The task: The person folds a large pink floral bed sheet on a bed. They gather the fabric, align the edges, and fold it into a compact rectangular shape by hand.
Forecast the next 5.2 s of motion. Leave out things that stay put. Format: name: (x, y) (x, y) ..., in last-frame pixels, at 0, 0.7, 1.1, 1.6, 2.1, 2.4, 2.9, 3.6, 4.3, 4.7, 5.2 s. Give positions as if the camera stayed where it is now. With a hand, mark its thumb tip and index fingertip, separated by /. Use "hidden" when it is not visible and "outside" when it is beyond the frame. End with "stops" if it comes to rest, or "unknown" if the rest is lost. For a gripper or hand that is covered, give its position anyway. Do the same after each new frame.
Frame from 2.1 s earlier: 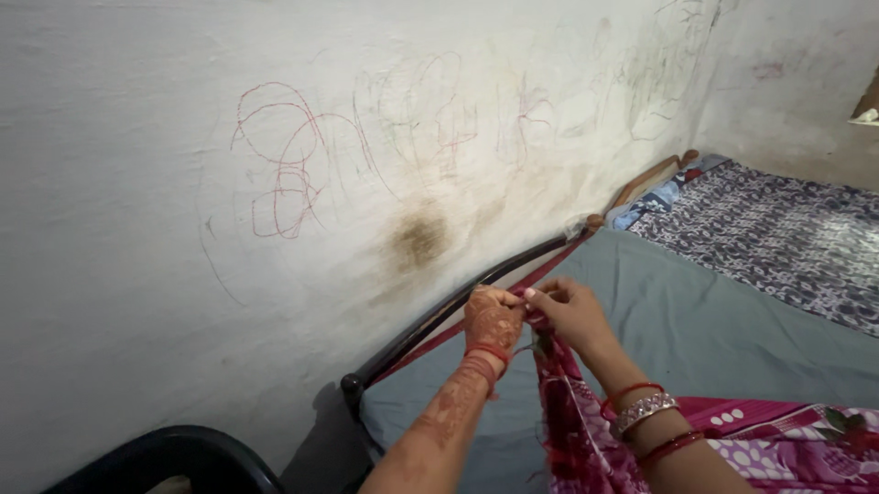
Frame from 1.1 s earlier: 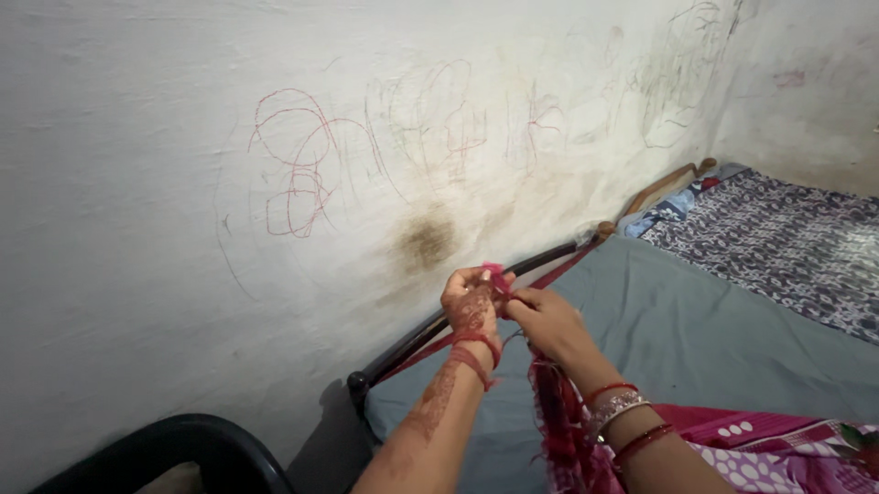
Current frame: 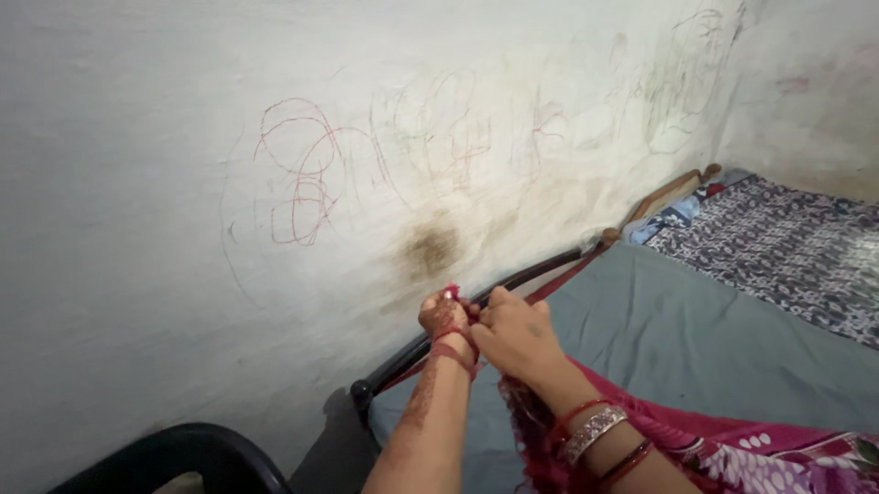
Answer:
pink floral bed sheet: (673, 442) (577, 450) (526, 412) (494, 404) (463, 406) (459, 407) (474, 402) (478, 412) (489, 383) (481, 370) (473, 387)
left hand: (451, 292)/(453, 289) (485, 323)/(473, 310) (425, 342)/(430, 340) (401, 367)/(403, 370) (363, 369)/(366, 365) (346, 362)/(347, 366) (370, 379)/(372, 377) (398, 384)/(396, 373) (381, 364)/(381, 358) (382, 352)/(384, 362) (376, 372)/(371, 365)
right hand: (479, 328)/(482, 332) (502, 316)/(499, 314) (463, 342)/(459, 329) (473, 354)/(485, 356) (425, 343)/(436, 342) (411, 359)/(424, 357) (431, 359)/(439, 358) (419, 354)/(423, 353) (457, 299)/(465, 301) (428, 279)/(438, 276) (418, 351)/(422, 345)

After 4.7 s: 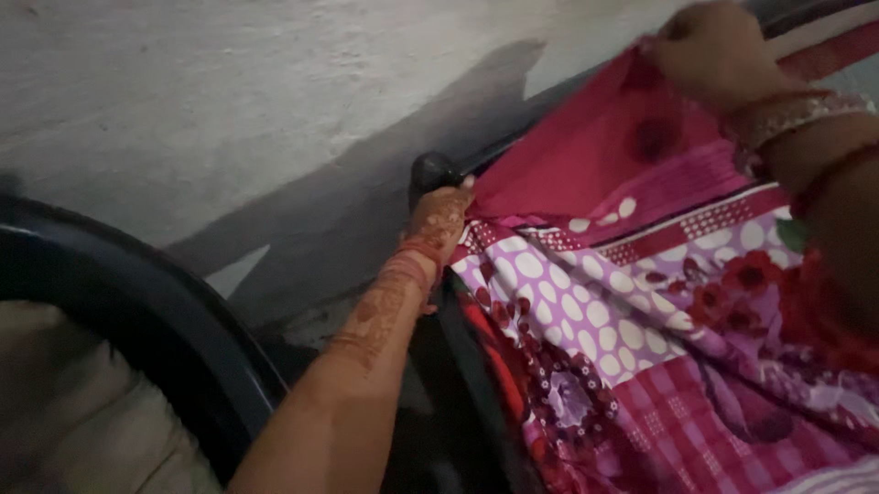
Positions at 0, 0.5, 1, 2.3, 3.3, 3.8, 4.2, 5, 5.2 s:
pink floral bed sheet: (673, 302) (647, 335) (643, 341) (657, 406) (649, 306) (650, 307) (649, 306) (649, 293) (646, 294)
left hand: (469, 183)/(466, 198) (451, 224)/(442, 205) (465, 254)/(429, 231) (491, 276)/(488, 254) (488, 200)/(473, 187) (479, 217)/(473, 213) (467, 194)/(458, 213) (492, 181)/(485, 203) (479, 189)/(482, 205)
right hand: (646, 43)/(667, 43) (545, 210)/(554, 195) (529, 207)/(547, 198) (581, 261)/(577, 240) (572, 159)/(577, 149) (526, 193)/(532, 167) (520, 197)/(518, 167) (503, 161)/(509, 160) (489, 159)/(499, 155)

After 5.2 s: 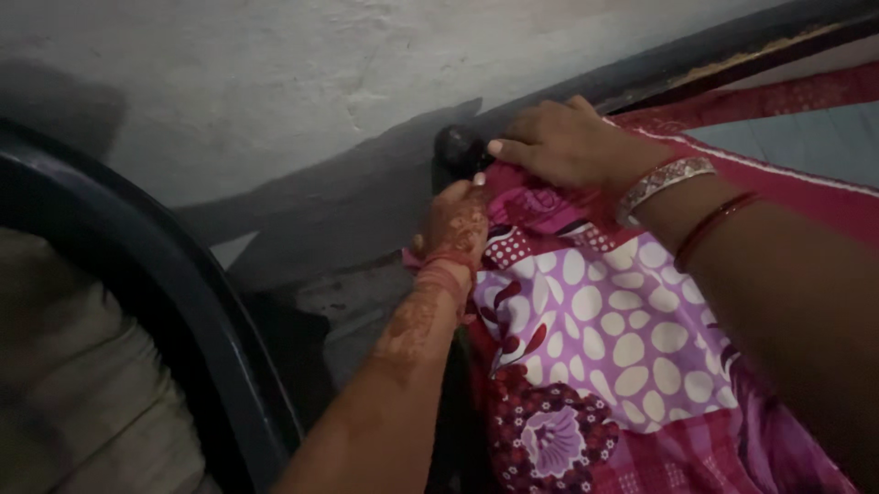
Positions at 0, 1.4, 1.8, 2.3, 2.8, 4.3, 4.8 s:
pink floral bed sheet: (659, 329) (672, 325) (665, 342) (671, 350) (689, 352) (693, 353) (686, 363)
left hand: (482, 181)/(484, 200) (509, 132)/(484, 123) (576, 140)/(564, 145) (582, 150)/(571, 153) (570, 173)/(552, 148) (638, 204)/(625, 138) (641, 205)/(630, 136)
right hand: (495, 146)/(511, 144) (576, 80)/(587, 101) (564, 120)/(551, 116) (583, 124)/(594, 112) (633, 143)/(614, 123) (633, 159)/(655, 112) (638, 161)/(659, 114)

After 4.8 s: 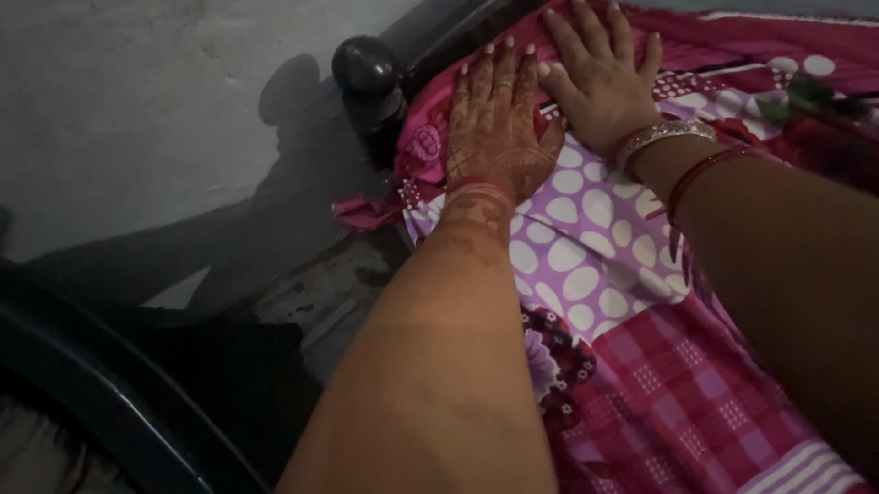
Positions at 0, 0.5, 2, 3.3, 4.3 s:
pink floral bed sheet: (639, 274) (670, 309) (661, 357) (665, 362) (652, 367)
left hand: (558, 120)/(528, 46) (555, 141)/(533, 63) (569, 174)/(572, 119) stops
right hand: (543, 72)/(554, 13) (570, 136)/(578, 68) (576, 166)/(596, 94) (578, 166)/(598, 97) (575, 171)/(599, 102)

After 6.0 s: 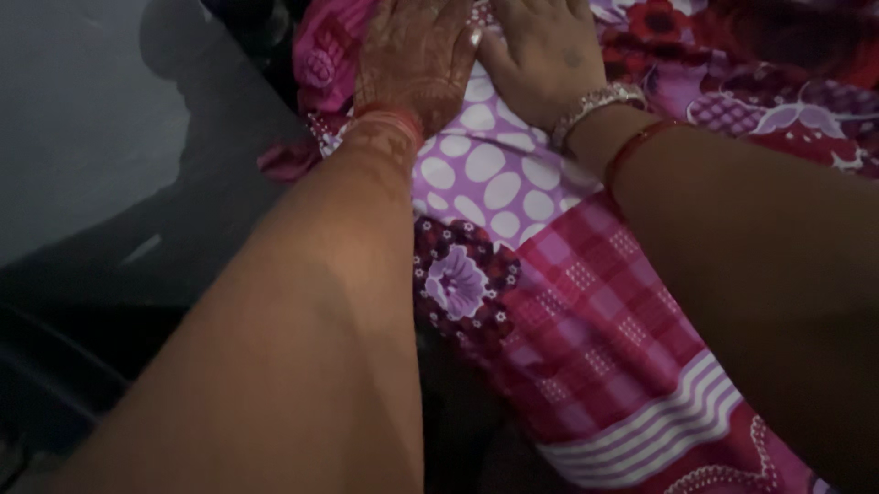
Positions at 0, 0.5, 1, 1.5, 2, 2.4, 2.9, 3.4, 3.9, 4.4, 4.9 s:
pink floral bed sheet: (591, 240) (609, 228) (623, 204) (644, 193) (668, 211) (727, 267) (658, 280) stops
left hand: (474, 31)/outside (477, 60)/outside (483, 56)/outside (521, 56)/outside (548, 49)/outside (613, 110)/(591, 33) (807, 302)/(793, 219) outside outside outside unknown

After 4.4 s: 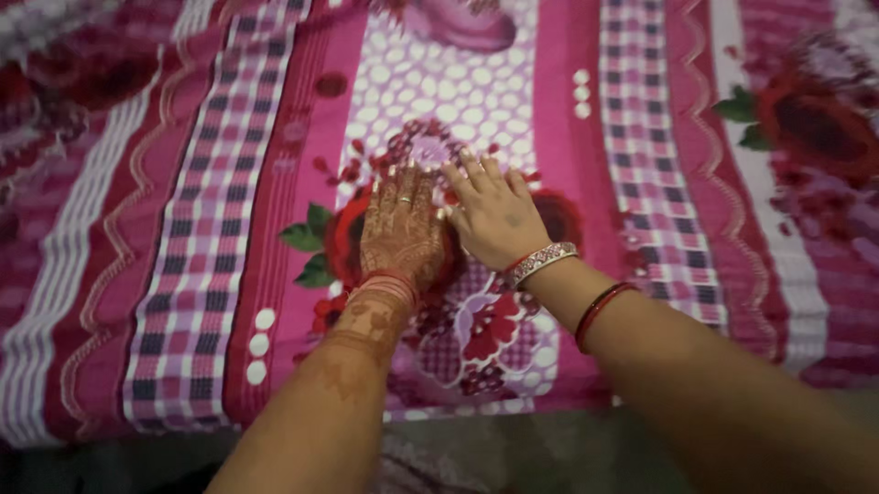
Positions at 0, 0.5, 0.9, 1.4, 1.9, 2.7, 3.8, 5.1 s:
left hand: (439, 215)/(424, 171) (607, 221)/(601, 153) (694, 226)/(699, 122) (811, 182)/(852, 46) outside outside outside outside
right hand: (449, 211)/(450, 162) (637, 203)/(634, 140) (758, 191)/(760, 101) outside outside outside outside outside

